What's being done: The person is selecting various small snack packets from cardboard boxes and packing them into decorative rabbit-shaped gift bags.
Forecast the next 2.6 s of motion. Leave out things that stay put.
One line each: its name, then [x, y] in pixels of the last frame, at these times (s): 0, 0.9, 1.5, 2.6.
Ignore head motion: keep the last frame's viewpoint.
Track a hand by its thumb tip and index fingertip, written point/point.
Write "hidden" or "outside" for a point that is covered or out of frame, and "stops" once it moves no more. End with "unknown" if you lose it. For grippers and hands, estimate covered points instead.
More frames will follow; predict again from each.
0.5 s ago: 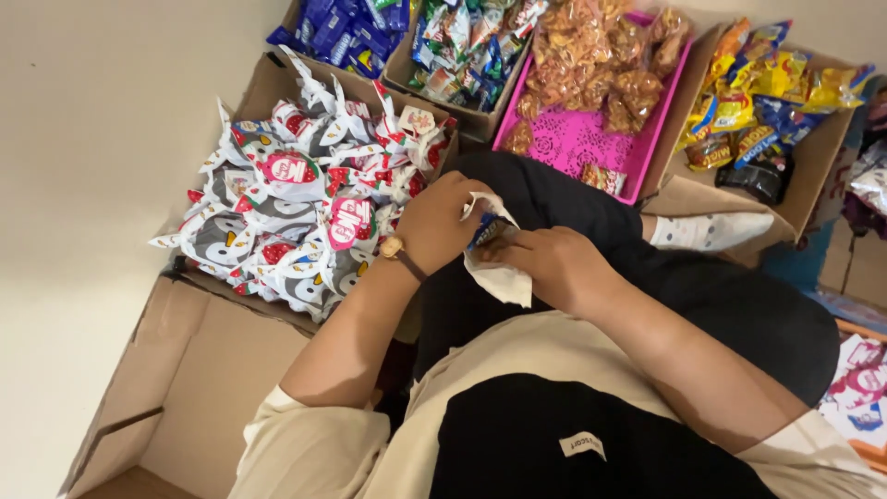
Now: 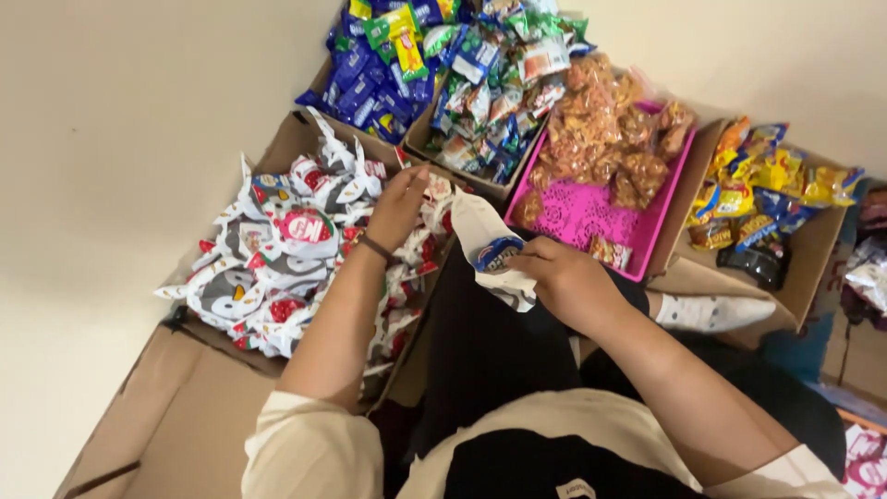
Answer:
white gift bag with a snack inside: [491, 252] [476, 190] [488, 238] [506, 317]
dark blue rectangular snack packet: hidden [416, 107] [386, 119] [515, 305]
left hand: [424, 175]/[429, 170] [416, 129]/[410, 124] [364, 118]/[355, 114] [507, 315]/[509, 309]
right hand: [533, 278]/[509, 266] [500, 224]/[484, 211] [521, 274]/[501, 259] [536, 350]/[518, 337]

